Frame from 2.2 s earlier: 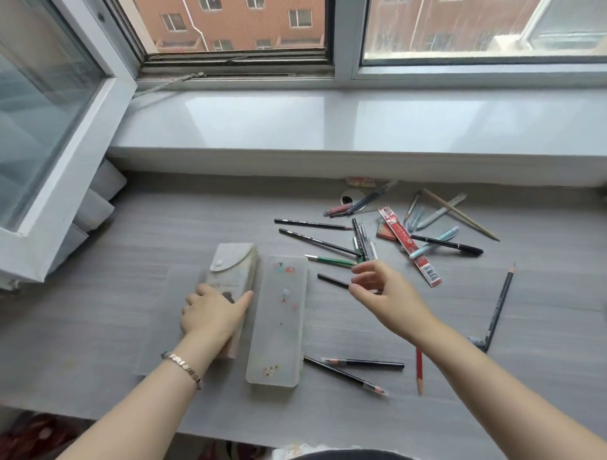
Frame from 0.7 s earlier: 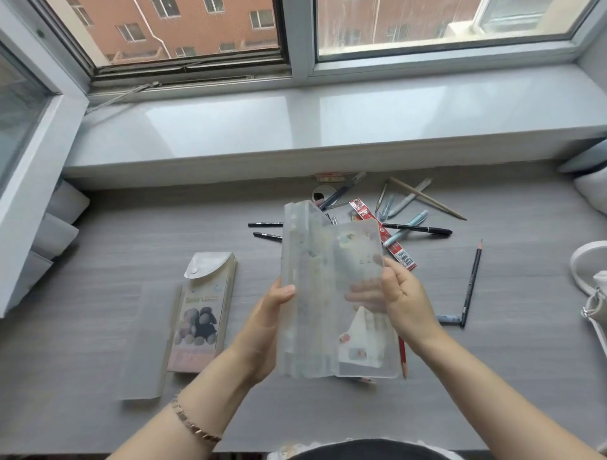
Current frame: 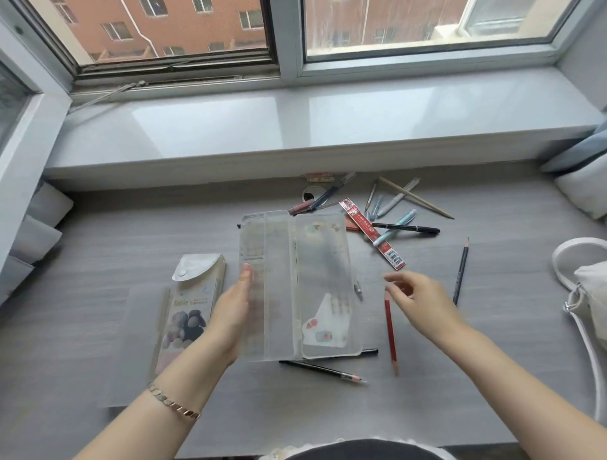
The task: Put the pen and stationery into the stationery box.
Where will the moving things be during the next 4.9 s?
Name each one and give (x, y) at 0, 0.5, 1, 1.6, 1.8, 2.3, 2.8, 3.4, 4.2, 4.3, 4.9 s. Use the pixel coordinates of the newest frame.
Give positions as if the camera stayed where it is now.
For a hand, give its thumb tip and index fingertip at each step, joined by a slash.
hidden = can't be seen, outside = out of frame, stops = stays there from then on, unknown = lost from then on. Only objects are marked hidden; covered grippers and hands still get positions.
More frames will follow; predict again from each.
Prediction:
translucent plastic stationery box: (294, 286) (296, 282) (330, 323) (324, 291) (310, 283) (302, 284) (300, 282) (260, 292) (267, 288) (268, 289) (303, 294)
blue mini highlighter: (426, 317) (421, 317) (332, 244) (299, 232) (277, 225) (268, 230) (265, 229) (231, 241) (230, 238) (232, 238) (262, 241)
red pen refill packet: (372, 234) (372, 234) (372, 234) (360, 221) (360, 215) (316, 250) (292, 277) (250, 290) (256, 286) (258, 287) (291, 292)
black marker pen: (321, 230) (321, 230) (321, 230) hidden hidden hidden hidden (325, 238) (344, 236) (351, 232) (311, 241)
clear gel pen with black tip: (330, 236) (330, 236) (330, 236) (330, 236) (330, 236) (330, 236) (330, 236) (330, 236) (345, 245) (347, 246) (336, 224)
left hand: (249, 257)/(256, 267) (246, 254)/(255, 265) (289, 279)/(302, 299) (281, 255)/(290, 279) (261, 254)/(272, 274) (254, 258)/(270, 268) (252, 254)/(267, 267) (211, 263)/(229, 279) (214, 261)/(231, 276) (216, 262)/(232, 279) (247, 267)/(264, 276)
right hand: (388, 284)/(381, 284) (419, 319)/(424, 312) (327, 241)/(333, 222) (368, 221)/(362, 218) (372, 228)/(368, 219) (307, 241)/(312, 256) (300, 272)/(293, 266) (329, 252)/(335, 247) (352, 256)/(356, 250) (357, 252)/(359, 249) (295, 232)/(289, 230)

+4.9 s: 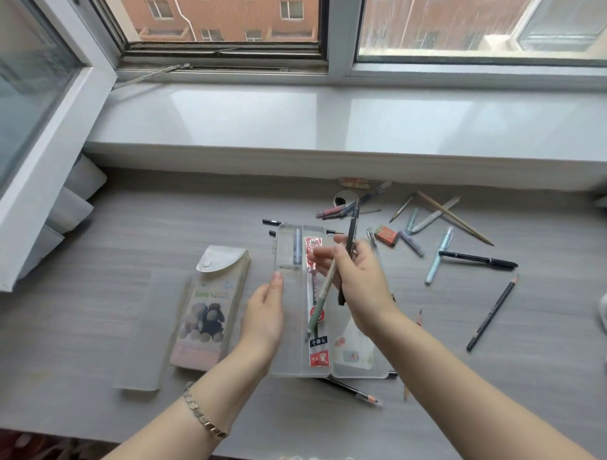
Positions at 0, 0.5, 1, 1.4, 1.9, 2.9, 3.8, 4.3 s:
translucent plastic stationery box: (325, 304) (329, 299) (335, 303) (342, 300) (340, 296) (351, 303) (339, 259) (305, 259)
blue mini highlighter: (298, 247) (300, 240) (308, 244) (320, 243) (319, 239) (335, 241) (313, 212) (277, 215)
red pen refill packet: (317, 302) (321, 296) (326, 300) (336, 304) (329, 294) (342, 339) (330, 261) (295, 261)
pale green pen: (322, 296) (309, 315) (313, 318) (326, 316) (319, 303) (332, 335) (322, 273) (287, 270)
black marker pen: (348, 254) (364, 260) (377, 276) (344, 314) (337, 305) (351, 344) (338, 270) (304, 270)
eraser in orange sleeve: (387, 235) (387, 235) (387, 235) (387, 235) (383, 233) (324, 279) (308, 242) (272, 244)
left hand: (275, 270)/(291, 281) (278, 265)/(292, 277) (286, 266)/(298, 288) (299, 264)/(312, 285) (298, 255)/(307, 274) (295, 259)/(300, 265) (286, 228)/(296, 232) (252, 234)/(270, 237)
right hand: (331, 241)/(326, 239) (359, 265)/(348, 226) (362, 247)/(356, 284) (327, 297)/(337, 239) (388, 225)/(387, 217) (336, 294)/(320, 285) (382, 215)/(381, 213) (327, 206)/(332, 205)

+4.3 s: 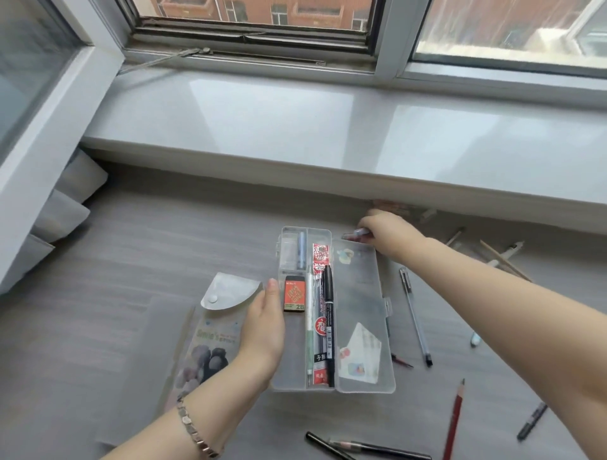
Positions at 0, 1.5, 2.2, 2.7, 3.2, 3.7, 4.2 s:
translucent plastic stationery box: (332, 310) (394, 388) (376, 334) (358, 317) (372, 366) (366, 399) (379, 396)
blue mini highlighter: (302, 250) hidden (372, 263) (344, 248) (348, 295) (341, 328) (354, 327)
red pen refill packet: (320, 314) (389, 414) (371, 334) (348, 315) (365, 364) (364, 369) (378, 345)
pale green pen: (309, 322) hidden (358, 338) (336, 324) (353, 374) hidden hidden
black marker pen: (329, 324) (400, 434) (379, 347) (356, 326) (375, 376) (375, 378) (390, 358)
eraser in orange sleeve: (295, 294) (372, 366) (353, 304) (329, 288) (345, 350) (344, 401) (357, 405)
purple mini highlighter: hidden hidden (355, 259) (328, 244) (333, 293) (322, 331) (333, 328)
pink and grey mini highlighters: (358, 234) (375, 283) (362, 261) (335, 246) (336, 288) (327, 316) (339, 312)
pink and yellow mini highlighters: (390, 207) (390, 207) (386, 203) (402, 203) (412, 352) (361, 422) outside
left hand: (270, 275)/(290, 276) (351, 325)/(363, 344) (339, 277)/(344, 300) (312, 264)/(325, 286) (320, 317)/(333, 337) (316, 363)/(329, 372) (327, 364)/(344, 371)
right hand: (357, 234)/(363, 232) (366, 320)/(364, 297) (396, 225)/(388, 206) (397, 214)/(400, 207) (398, 356)/(392, 338) (354, 443)/(356, 415) (344, 432)/(351, 394)

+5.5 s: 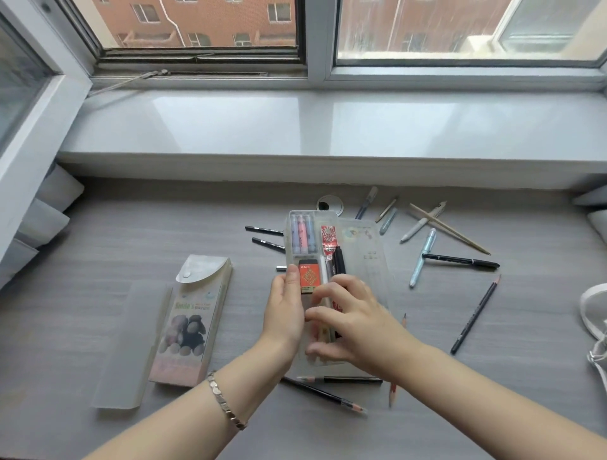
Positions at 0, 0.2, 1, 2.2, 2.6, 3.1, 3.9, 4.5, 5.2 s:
translucent plastic stationery box: (332, 283) (336, 264) (324, 269) (346, 296) (342, 294) (339, 301) (330, 303) (331, 312) (306, 345)
blue mini highlighter: (311, 233) (311, 215) (298, 219) (319, 239) (317, 239) (311, 241) hidden hidden hidden
red pen refill packet: (329, 248) (330, 232) (322, 271) (339, 296) (335, 246) (332, 250) hidden hidden hidden
pale green pen: (323, 270) (323, 251) (315, 282) (331, 309) (332, 293) (332, 314) hidden hidden hidden
black marker pen: (339, 266) (339, 248) (332, 279) (349, 306) (341, 279) (341, 305) hidden hidden hidden
black marker pen: (461, 261) (461, 261) (461, 261) (448, 250) (353, 290) (353, 307) hidden hidden hidden
eraser in orange sleeve: (309, 276) (309, 255) (299, 258) (316, 279) (317, 284) (313, 287) hidden hidden hidden
purple mini highlighter: (295, 234) (296, 215) (284, 220) (304, 239) (301, 240) (294, 242) hidden hidden hidden
pink and grey mini highlighters: (303, 234) (303, 215) (291, 220) (312, 239) (309, 239) (302, 242) hidden hidden hidden
pink and yellow mini highlighters: (319, 329) (317, 306) (308, 301) (324, 331) (331, 342) (326, 351) hidden hidden hidden
green mini highlighter: (388, 221) (388, 221) (339, 253) (309, 337) (316, 344) (311, 350) hidden hidden hidden
left hand: (290, 261)/(309, 276) (291, 240)/(311, 253) (280, 242)/(298, 254) (297, 261)/(312, 276) (295, 267)/(315, 282) (290, 272)/(309, 276) (336, 285)/(325, 284) (332, 291)/(330, 279) (298, 291)/(305, 314)
right hand: (304, 341)/(309, 316) (319, 281)/(310, 273) (329, 244)/(322, 216) (438, 247)/(434, 252) (338, 305)/(337, 288) (343, 307)/(338, 284) (303, 341)/(335, 273) (324, 338)/(333, 305) (303, 338)/(322, 343)

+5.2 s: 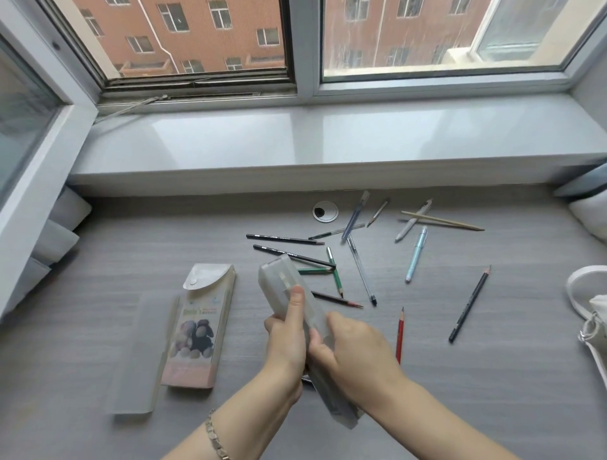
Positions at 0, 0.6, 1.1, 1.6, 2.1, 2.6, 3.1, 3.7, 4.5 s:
translucent plastic stationery box: (309, 337) (311, 318) (302, 304) (309, 293) (294, 288) (301, 294) (325, 293) (348, 292) (330, 294)
clear gel pen with black tip: (361, 271) (361, 271) (357, 265) (301, 276) (283, 268) (299, 275) (321, 248) (353, 274) (334, 275)
dark blue pen with frosted cap: (355, 217) (355, 217) (355, 217) (355, 217) (336, 201) (337, 211) (311, 278) (337, 291) (318, 290)
thin pen refill: (337, 231) (337, 231) (337, 231) (333, 232) (329, 232) (347, 241) (309, 264) (340, 273) (321, 274)
light blue pen: (416, 254) (416, 254) (416, 254) (416, 254) (416, 254) (416, 254) (416, 254) (416, 254) (392, 225)
white pen: (414, 220) (414, 220) (414, 220) (414, 220) (414, 220) (414, 220) (414, 220) (414, 220) (391, 238)
left hand: (299, 287)/(307, 311) (251, 275)/(296, 293) (255, 265)/(277, 278) (269, 253)/(282, 265) (251, 248)/(264, 260) (263, 253)/(276, 264) (292, 256)/(304, 266) (311, 249)/(318, 259) (293, 250)/(300, 263)
right hand: (306, 327)/(324, 334) (355, 284)/(342, 292) (355, 261)/(360, 251) (327, 224)/(333, 218) (344, 212)/(343, 207) (334, 226)/(334, 221) (322, 289)/(313, 267) (415, 249)/(428, 243) (390, 240)/(391, 249)

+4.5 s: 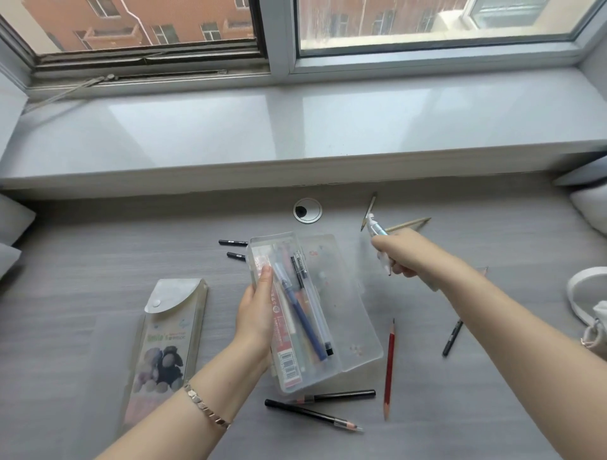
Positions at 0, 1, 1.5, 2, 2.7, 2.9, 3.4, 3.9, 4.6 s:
translucent plastic stationery box: (313, 311) (360, 379) (365, 393) (354, 404) (341, 406) (325, 400) (263, 388) (277, 391) (216, 377)
clear gel pen with black tip: (315, 304) (387, 387) (393, 434) (376, 456) outside (352, 440) (278, 362) hidden hidden
dark blue pen with frosted cap: (300, 308) (372, 378) (378, 426) (349, 426) outside (329, 420) (266, 391) hidden hidden
light blue pen: (381, 232) (375, 337) (346, 397) (323, 420) (311, 437) (300, 425) (240, 403) (258, 419) (224, 409)
white pen: (380, 247) (349, 364) (355, 405) (334, 407) (324, 432) (312, 419) (252, 394) (270, 408) (240, 399)
left hand: (268, 265)/(280, 275) (335, 317)/(343, 323) (337, 326)/(350, 331) (318, 335)/(341, 331) (307, 332)/(342, 337) (292, 329)/(326, 339) (207, 324)/(267, 333) (249, 341)/(283, 338) (251, 350)/(176, 324)
right hand: (379, 248)/(381, 260) (365, 340)/(357, 348) (335, 362)/(339, 319) (309, 402)/(319, 334) (301, 409)/(307, 347) (313, 388)/(315, 322) (285, 391)/(283, 344) (284, 385)/(280, 359) (286, 371)/(278, 365)

